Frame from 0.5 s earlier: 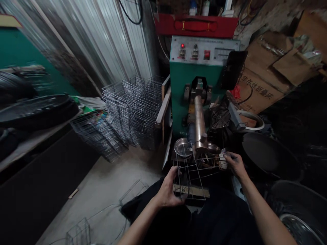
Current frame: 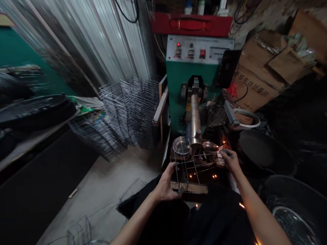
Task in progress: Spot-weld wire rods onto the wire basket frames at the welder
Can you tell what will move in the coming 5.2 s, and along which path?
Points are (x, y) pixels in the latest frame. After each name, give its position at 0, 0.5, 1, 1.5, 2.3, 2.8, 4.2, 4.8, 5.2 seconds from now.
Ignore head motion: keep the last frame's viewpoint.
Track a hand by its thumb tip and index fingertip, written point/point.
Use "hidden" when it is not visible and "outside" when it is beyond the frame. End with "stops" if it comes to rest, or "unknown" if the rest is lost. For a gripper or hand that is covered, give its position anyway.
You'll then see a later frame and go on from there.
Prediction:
wire basket frame: (187, 171) (183, 209) (179, 191) (185, 177) (186, 170) (186, 170) (185, 159) (186, 208) outside
left hand: (181, 191)/(178, 164) (158, 235)/(162, 173) (178, 227)/(169, 177) (186, 205)/(174, 165) (187, 194)/(175, 157) (186, 194)/(177, 158) (187, 181)/(180, 154) (175, 225)/(170, 192) outside
right hand: (220, 152)/(224, 158) (223, 178)/(221, 173) (221, 183)/(218, 181) (212, 158)/(218, 163) (209, 152)/(216, 158) (213, 152)/(217, 155) (204, 149)/(209, 153) (234, 176)/(234, 165) (232, 175)/(224, 168)

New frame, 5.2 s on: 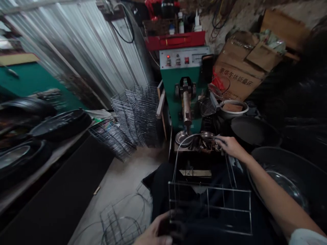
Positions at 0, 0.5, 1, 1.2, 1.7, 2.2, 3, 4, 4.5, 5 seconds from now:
wire basket frame: (209, 210) (202, 214) (205, 212) (204, 211) (201, 201) (202, 195) (202, 199) (194, 199) (184, 187) (182, 157)
left hand: (168, 224)/(176, 208) (183, 152)/(184, 150) (185, 146)/(186, 148) (184, 145)/(185, 148) (181, 140)/(180, 143) (180, 138)/(180, 140) (179, 140)/(181, 140) (167, 157)/(167, 150) (173, 175)/(173, 162) (182, 173)/(174, 152)
right hand: (215, 141)/(211, 140) (206, 150)/(203, 150) (204, 146)/(201, 146) (202, 145)/(201, 146) (198, 139)/(199, 142) (197, 137)/(198, 140) (197, 137)/(197, 140) (212, 142)/(212, 146) (257, 161)/(257, 166) (273, 186)/(274, 184)

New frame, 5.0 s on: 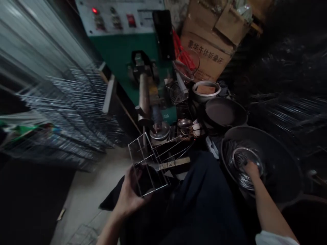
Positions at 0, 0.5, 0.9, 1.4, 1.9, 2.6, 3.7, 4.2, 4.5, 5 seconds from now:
wire basket frame: (148, 165) (140, 160) (138, 161) (134, 159) (132, 164) (132, 158) (132, 151) (137, 160) (109, 164) (99, 160)
left hand: (151, 186)/(137, 162) (140, 182)/(130, 159) (138, 183)/(129, 160) (135, 180)/(124, 158) (134, 184)/(119, 161) (136, 178)/(125, 158) (134, 173)/(123, 148) (137, 182)/(127, 159) (116, 192)/(99, 161) (100, 197)/(83, 158)
right hand: (242, 162)/(242, 160) (231, 143)/(229, 145) (167, 143)/(163, 144) (161, 142)/(155, 142) (159, 141)/(151, 140) (158, 141)/(151, 141) (199, 129)/(199, 128) unknown

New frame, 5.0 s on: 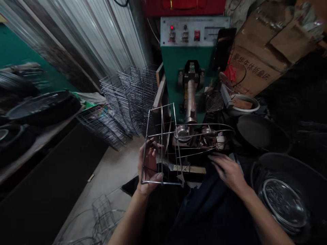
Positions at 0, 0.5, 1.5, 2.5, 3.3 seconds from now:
wire basket frame: (162, 146) (155, 144) (152, 130) (149, 127) (150, 123)
left hand: (162, 176)/(151, 141) (155, 171)/(146, 137) (144, 148)/(138, 126) (146, 145)/(139, 121) (147, 137)/(141, 116)
right hand: (215, 163)/(209, 158) (199, 152)/(191, 149) (196, 144)/(188, 142) (200, 140)/(195, 138) (201, 135)/(194, 134)

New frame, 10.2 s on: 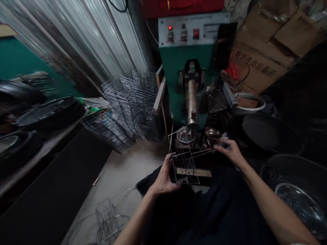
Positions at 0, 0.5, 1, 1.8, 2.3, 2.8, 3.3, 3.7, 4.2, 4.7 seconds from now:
wire basket frame: (183, 157) (183, 150) (185, 146) (185, 142) (185, 141) (185, 141) (185, 142) (185, 143) stops
bent wire rod: (200, 152) (201, 147) (201, 142) (202, 139) (202, 138) (202, 138) (205, 141) (207, 141) (209, 141) (205, 144)
left hand: (180, 180)/(174, 153) (182, 171)/(175, 146) (182, 165)/(176, 141) (183, 160)/(177, 138) stops
right hand: (214, 145)/(224, 150) (210, 140)/(220, 145) (210, 137)/(220, 141) (210, 134)/(219, 138) (209, 132)/(220, 136) (209, 131)/(220, 136) (216, 132)/(220, 135) (287, 204)/(289, 202) (275, 215)/(273, 205) (315, 212)/(310, 211)

